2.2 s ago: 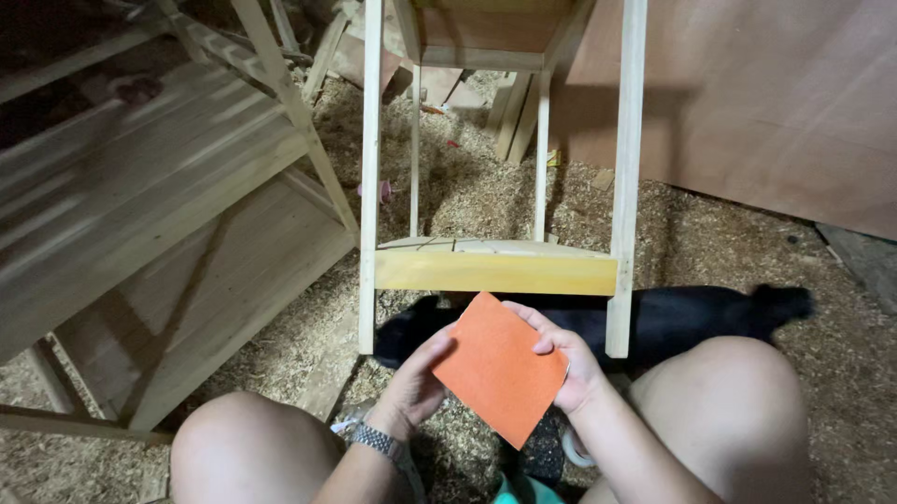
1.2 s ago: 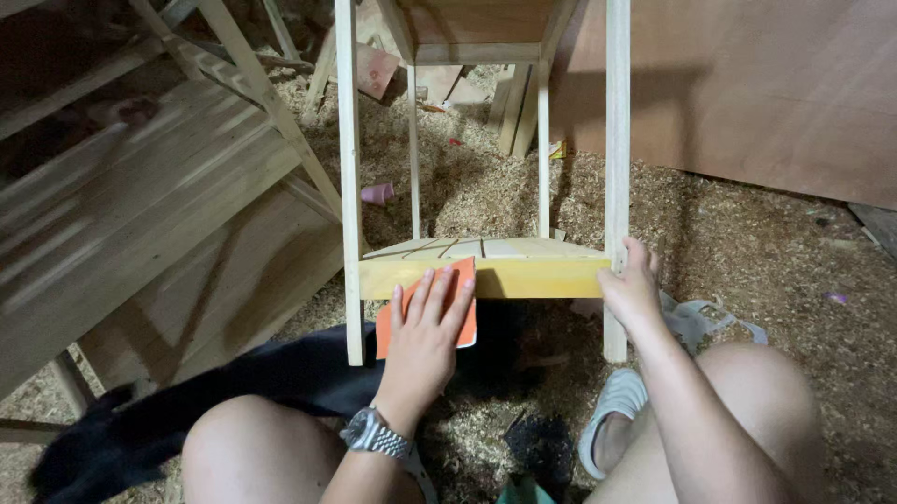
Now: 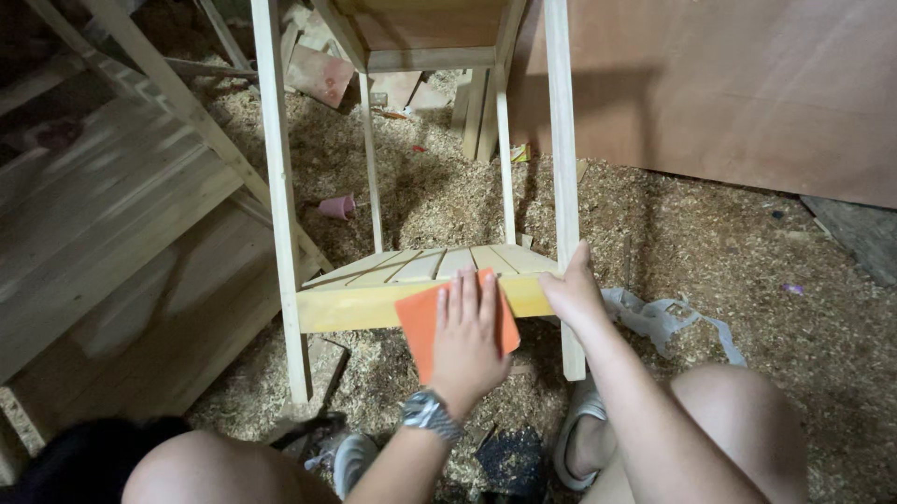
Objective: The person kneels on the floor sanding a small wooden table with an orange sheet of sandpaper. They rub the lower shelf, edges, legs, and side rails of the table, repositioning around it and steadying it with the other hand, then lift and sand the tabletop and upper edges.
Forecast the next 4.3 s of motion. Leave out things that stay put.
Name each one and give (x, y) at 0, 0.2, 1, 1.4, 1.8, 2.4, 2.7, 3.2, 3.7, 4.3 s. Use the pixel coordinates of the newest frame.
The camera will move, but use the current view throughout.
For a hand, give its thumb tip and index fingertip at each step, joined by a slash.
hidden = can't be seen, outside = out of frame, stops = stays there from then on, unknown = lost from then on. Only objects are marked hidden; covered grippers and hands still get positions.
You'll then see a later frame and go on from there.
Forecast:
orange sandpaper sheet: (457, 322) (449, 320) (339, 329) (339, 334) (360, 332) (450, 321) (470, 319) (500, 313) (506, 321) (550, 314)
left hand: (496, 343)/(485, 263) (491, 358)/(478, 273) (392, 330)/(335, 286) (379, 335)/(348, 282) (404, 340)/(381, 275) (486, 342)/(478, 271) (494, 341)/(504, 271) (536, 337)/(539, 269) (545, 350)/(546, 276) (508, 292)/(507, 264)
right hand: (545, 274)/(590, 240) (545, 274)/(587, 241) (542, 271)/(582, 236) (541, 272)/(581, 237) (539, 271)/(582, 236) (568, 245)/(561, 243) (592, 234)/(562, 241) (585, 236)/(548, 241) (567, 245)/(557, 238) (571, 288)/(564, 270)

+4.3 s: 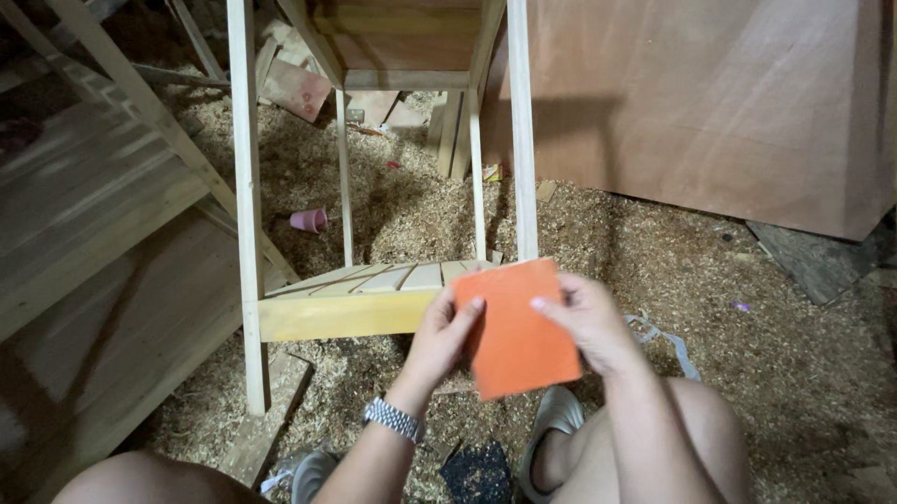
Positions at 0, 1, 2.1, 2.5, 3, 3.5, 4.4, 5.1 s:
orange sandpaper sheet: (516, 328) (544, 250) (544, 265) (554, 261) (546, 260) (547, 249) (541, 241) (542, 266)
left hand: (475, 306)/(476, 278) (483, 336)/(480, 282) (491, 331)/(479, 285) stops
right hand: (536, 302)/(530, 285) (518, 272)/(551, 235) (509, 298)/(549, 253) (509, 295)/(542, 248) (523, 287)/(530, 267) (531, 245)/(545, 234) (527, 237)/(546, 229) (529, 261)/(546, 261)

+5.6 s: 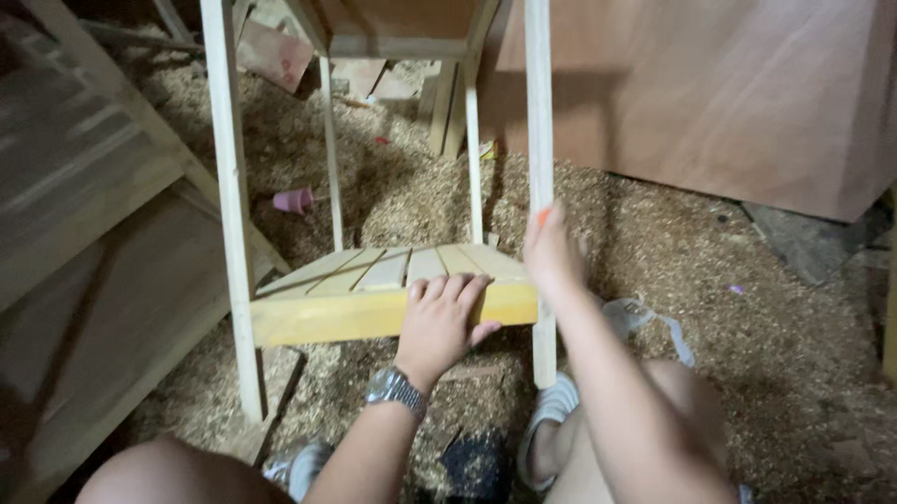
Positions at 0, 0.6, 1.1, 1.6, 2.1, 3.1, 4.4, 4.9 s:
orange sandpaper sheet: (545, 225) (547, 245) (541, 236) (544, 217) (546, 221) (546, 230) (550, 257) (551, 258)
right hand: (533, 220)/(546, 222) (533, 238)/(552, 234) (530, 232)/(552, 228) (532, 209)/(547, 211) (531, 215)/(550, 211) (532, 224)/(549, 224) (536, 246)/(556, 244) (538, 249)/(552, 249)

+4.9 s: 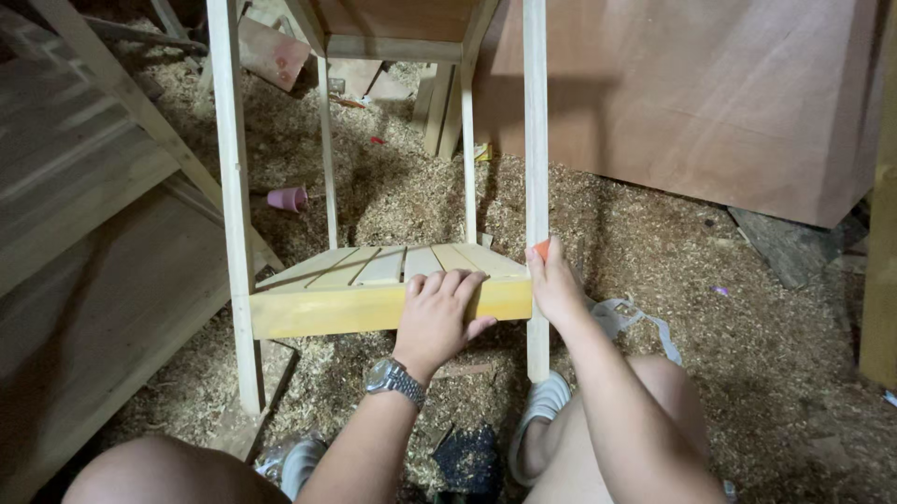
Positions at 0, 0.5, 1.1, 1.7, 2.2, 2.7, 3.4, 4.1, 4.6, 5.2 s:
orange sandpaper sheet: (544, 259) (546, 264) (547, 264) (545, 266) (544, 272) (549, 273) (543, 319) (538, 281) (542, 279) (541, 271)
left hand: (495, 321)/(480, 273) (494, 323)/(480, 275) (495, 321)/(480, 273) (494, 323)/(480, 275) (492, 326)/(477, 277) (492, 325)/(479, 276) (491, 317)/(478, 267) (461, 303)/(472, 267) (487, 318)/(475, 270) (487, 318)/(474, 270)
right hand: (531, 249)/(544, 250) (532, 250)/(545, 242) (534, 249)/(548, 241) (532, 252)/(547, 250) (531, 260)/(542, 255) (538, 262)/(547, 259) (535, 300)/(540, 295) (527, 263)/(531, 261) (538, 260)/(533, 262) (548, 251)/(534, 255)

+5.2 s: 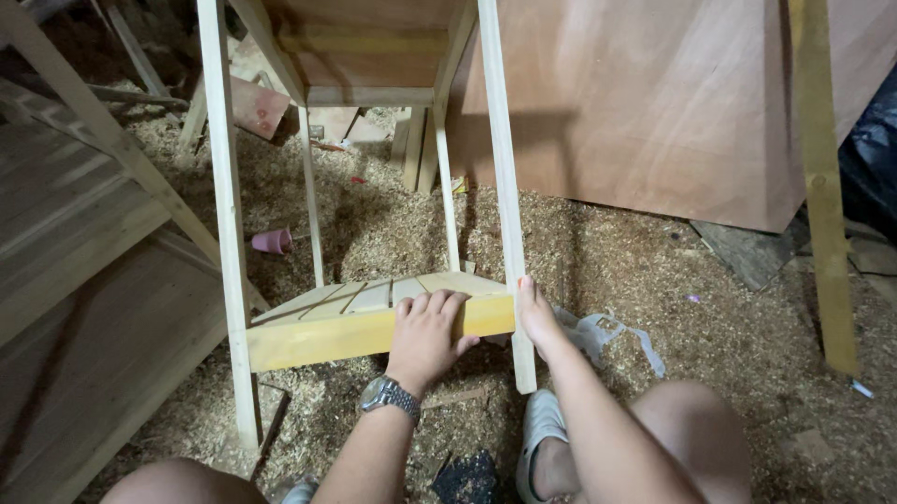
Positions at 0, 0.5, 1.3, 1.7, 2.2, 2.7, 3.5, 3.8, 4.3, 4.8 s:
orange sandpaper sheet: (524, 293) (528, 305) (529, 361) (525, 358) (533, 346) (533, 356) (527, 360) (530, 337) (533, 344) (531, 360)
right hand: (529, 273)/(516, 278) (523, 285)/(520, 283) (522, 346)/(524, 341) (519, 343)/(521, 339) (520, 337)/(532, 331) (524, 344)/(534, 343) (520, 343)/(529, 338) (520, 332)/(523, 337) (521, 338)/(532, 336) (519, 347)/(525, 338)

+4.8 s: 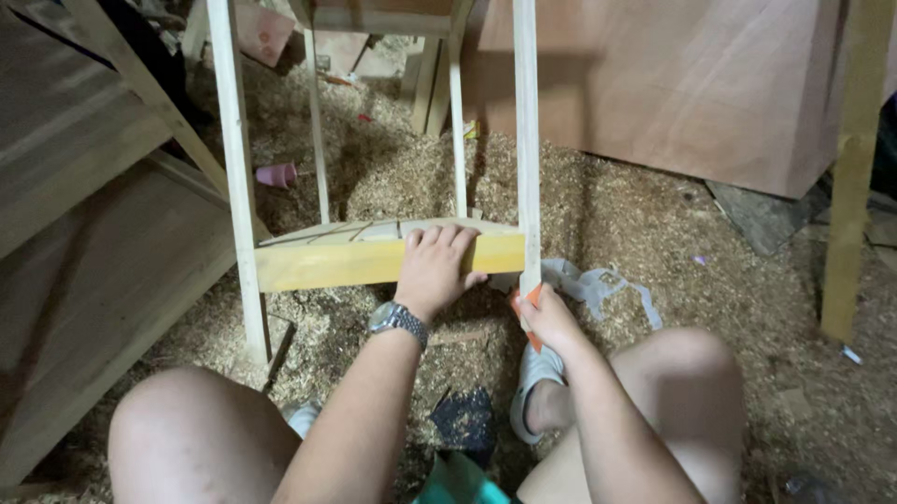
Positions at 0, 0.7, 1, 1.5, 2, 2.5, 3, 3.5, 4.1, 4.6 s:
orange sandpaper sheet: (530, 309) (532, 294) (533, 280) (531, 291) (533, 312) (535, 295) (536, 287) (528, 319) (535, 329) (537, 298)
right hand: (518, 296)/(526, 288) (515, 286)/(528, 282) (515, 275)/(528, 262) (515, 283)/(524, 280) (518, 303)/(522, 298) (519, 291)/(531, 288) (517, 282)/(524, 286) (520, 292)/(520, 290) (543, 284)/(527, 281) (531, 288)/(528, 276)

